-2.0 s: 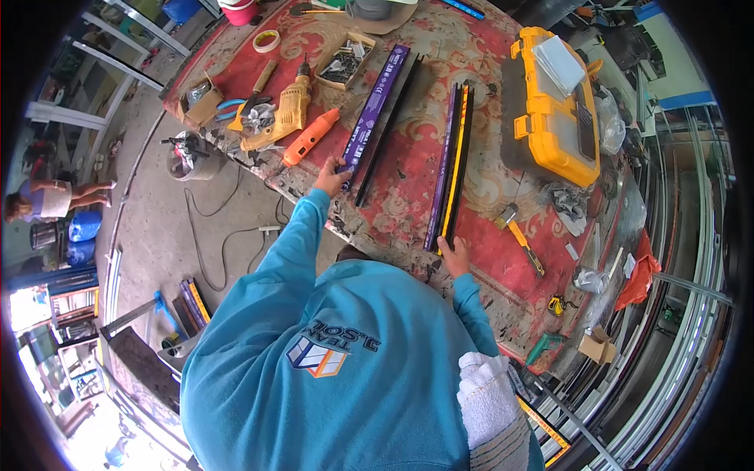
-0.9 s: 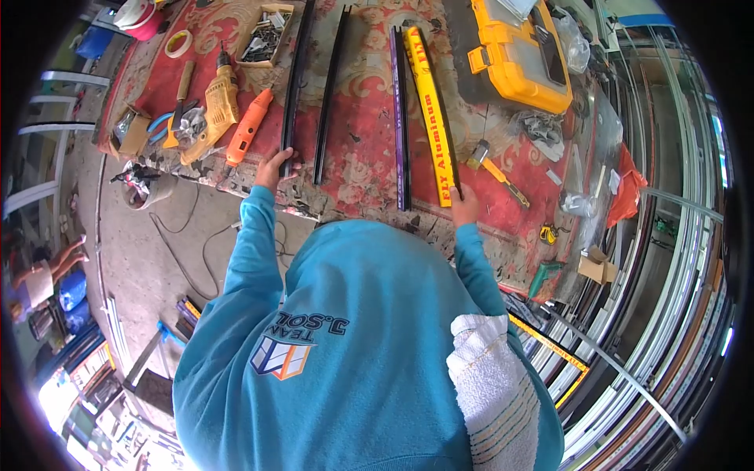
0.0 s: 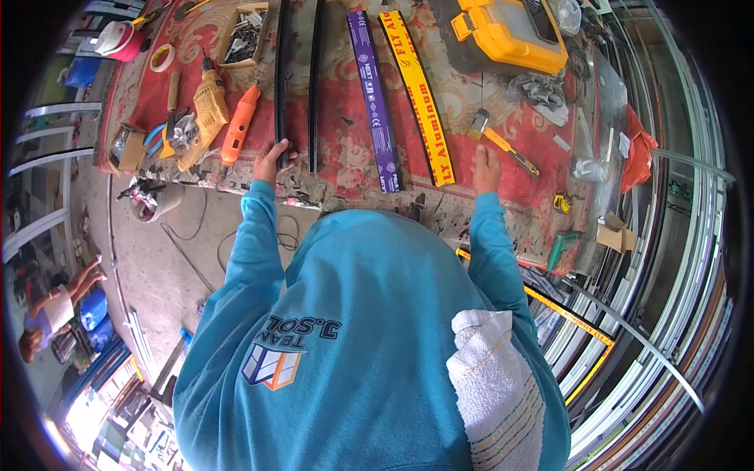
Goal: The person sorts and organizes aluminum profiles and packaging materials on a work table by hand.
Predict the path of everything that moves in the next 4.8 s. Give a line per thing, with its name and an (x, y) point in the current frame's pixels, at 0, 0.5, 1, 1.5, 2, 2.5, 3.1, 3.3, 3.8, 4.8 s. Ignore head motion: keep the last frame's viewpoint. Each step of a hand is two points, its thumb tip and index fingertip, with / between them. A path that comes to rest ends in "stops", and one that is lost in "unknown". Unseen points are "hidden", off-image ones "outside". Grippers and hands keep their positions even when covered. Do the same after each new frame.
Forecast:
purple-wrapped aluminum profile: (280, 77) (281, 73) (280, 73) (276, 74) (276, 79) (273, 87) (273, 94) (272, 93) (288, 93) (298, 106)
purple-wrapped aluminum profile: (315, 80) (315, 80) (315, 80) (315, 80) (315, 80) (315, 80) (313, 78) (330, 79) (346, 86) (353, 97)
purple-wrapped aluminum profile: (373, 99) (369, 90) (390, 94) (390, 99) (388, 102) (386, 102) (386, 92) stops
left hand: (285, 141)/(286, 141) (286, 141)/(285, 141) (286, 142)/(286, 142) (282, 142)/(285, 143) (282, 142)/(285, 143) (265, 147)/(287, 145) (268, 156)/(293, 152) (266, 157)/(290, 151) (288, 156)/(311, 152) (298, 174)/(320, 170)
right hand: (480, 147)/(478, 149) (377, 179)/(396, 149) (421, 157)/(401, 152) (422, 154)/(400, 160) (417, 160)/(406, 164) (406, 164)/(415, 170) (305, 154)/(324, 144) (331, 149)/(339, 147) (368, 154)/(368, 154) (376, 169)/(376, 165)

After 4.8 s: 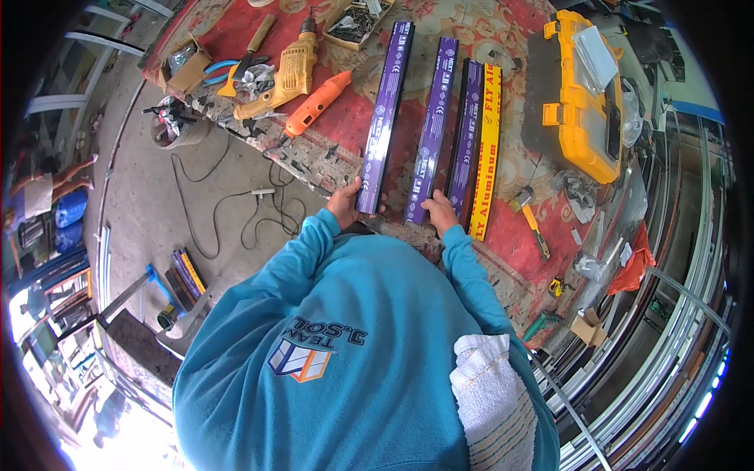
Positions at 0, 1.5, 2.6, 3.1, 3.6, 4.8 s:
purple-wrapped aluminum profile: (385, 114) (398, 125) (399, 123) (400, 106) (399, 98) (397, 111)
purple-wrapped aluminum profile: (434, 130) (446, 131) (423, 128) (424, 125) (420, 120) (417, 125)
left hand: (357, 178)/(378, 183) (367, 183)/(389, 194) (386, 195)/(382, 182) (394, 192)/(364, 158) (387, 189)/(366, 157) (347, 256)/(341, 252)
right hand: (424, 202)/(425, 198) (449, 194)/(452, 191) (412, 195)/(424, 192) (416, 192)/(427, 173) (410, 192)/(418, 171) (466, 228)/(496, 209)

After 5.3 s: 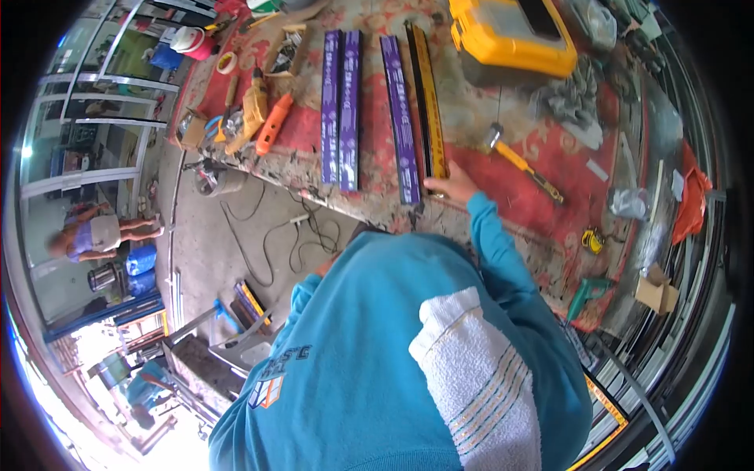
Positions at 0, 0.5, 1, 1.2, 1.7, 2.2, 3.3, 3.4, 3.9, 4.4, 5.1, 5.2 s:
yellow-wrapped aluminum profile: (428, 108) (435, 107) (439, 104) (440, 104) (437, 108) (434, 103) (413, 12) stops
right hand: (428, 179)/(435, 165) (448, 169)/(438, 168) (453, 168)/(440, 167) (457, 167)/(441, 169) (449, 171)/(438, 173) (438, 172)/(436, 174) (441, 168)/(444, 166) (440, 175)/(445, 170) (432, 191)/(440, 178) (425, 190)/(435, 182) stops

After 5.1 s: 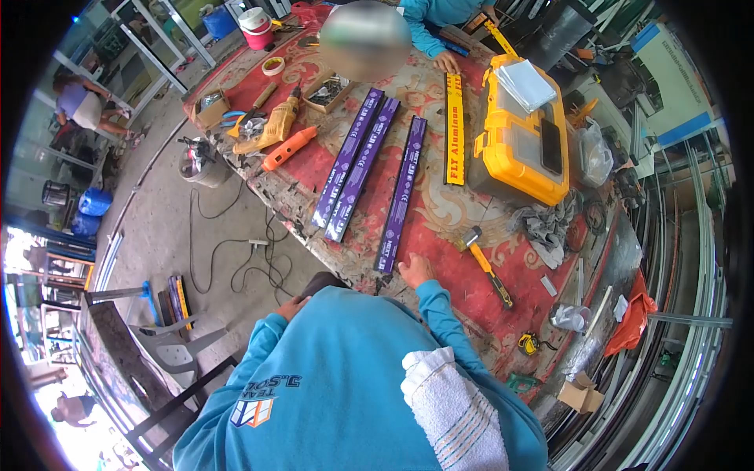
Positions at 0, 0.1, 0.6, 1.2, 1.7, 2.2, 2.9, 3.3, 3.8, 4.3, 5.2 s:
purple-wrapped aluminum profile: (402, 193) (402, 193) (402, 193) (405, 188) (409, 195) (419, 107) stops
left hand: (308, 297)/(301, 298) (309, 297)/(302, 298) (311, 298)/(303, 299) (309, 299)/(304, 301) (312, 298)/(302, 299) (309, 298)/(302, 300) (317, 301)/(335, 251) outside outside (403, 294)/(418, 251) (348, 237)/(330, 215)
right hand: (400, 264)/(410, 258) (400, 263)/(410, 257) (389, 260)/(412, 240) (373, 254)/(404, 226) (388, 253)/(405, 228) (411, 243)/(411, 236) (396, 264)/(410, 235) stops

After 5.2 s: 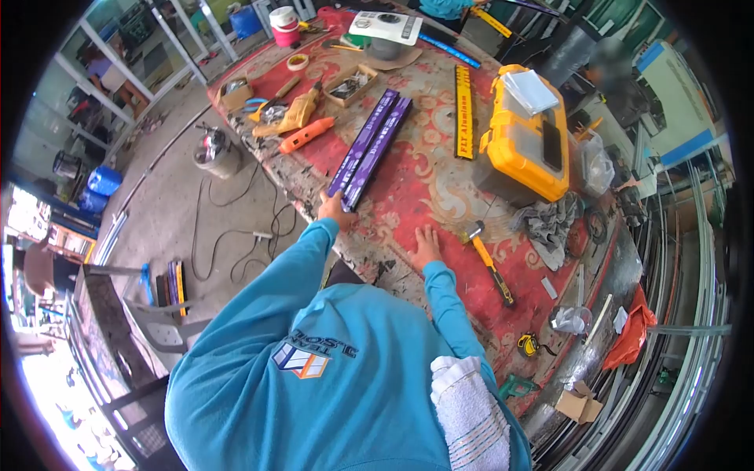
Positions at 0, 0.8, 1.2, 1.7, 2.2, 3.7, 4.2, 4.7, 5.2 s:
purple-wrapped aluminum profile: (377, 153) (374, 162) (405, 173) (379, 172) (358, 167) (389, 178) (396, 185) (435, 204) (431, 221)
left hand: (356, 217)/(340, 196) (330, 205)/(344, 209) (303, 228)/(328, 235) (297, 218)/(321, 226) (292, 216)/(313, 222) (312, 223)/(314, 191) (323, 244)/(330, 216) (375, 222)/(377, 208) (406, 154)/(384, 142)
right hand: (408, 253)/(419, 227) (409, 252)/(418, 226) (439, 193)/(425, 189) (449, 151)/(432, 141) (415, 146)/(401, 140) (491, 166)/(456, 138) (456, 172)/(446, 152) (429, 191)/(457, 179) (421, 227)/(451, 211)

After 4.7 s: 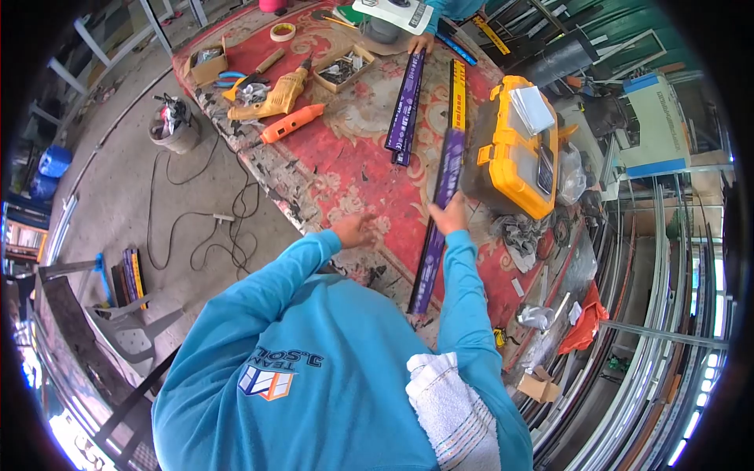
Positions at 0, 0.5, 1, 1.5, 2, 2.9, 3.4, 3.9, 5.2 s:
purple-wrapped aluminum profile: (439, 221) (425, 230) (428, 225) (424, 241) stops
purple-wrapped aluminum profile: (405, 99) (410, 96) (407, 100) (380, 144) (397, 192) (469, 188) (447, 238) (429, 242) (431, 220)
left hand: (377, 234)/(374, 216) (406, 159)/(380, 140) (406, 156)/(384, 139) (330, 190)/(353, 197) (330, 225)/(344, 247) (419, 255)/(421, 245) (374, 271)/(371, 271) (352, 272)/(349, 271) (317, 220)/(314, 219)
right hand: (431, 204)/(456, 192) (412, 232)/(441, 218) (411, 231)/(441, 216) (413, 226)/(443, 213) (461, 165)/(440, 155) (467, 175)/(480, 166) (437, 234)/(448, 226) (420, 232)/(437, 232) (390, 175)/(416, 169)

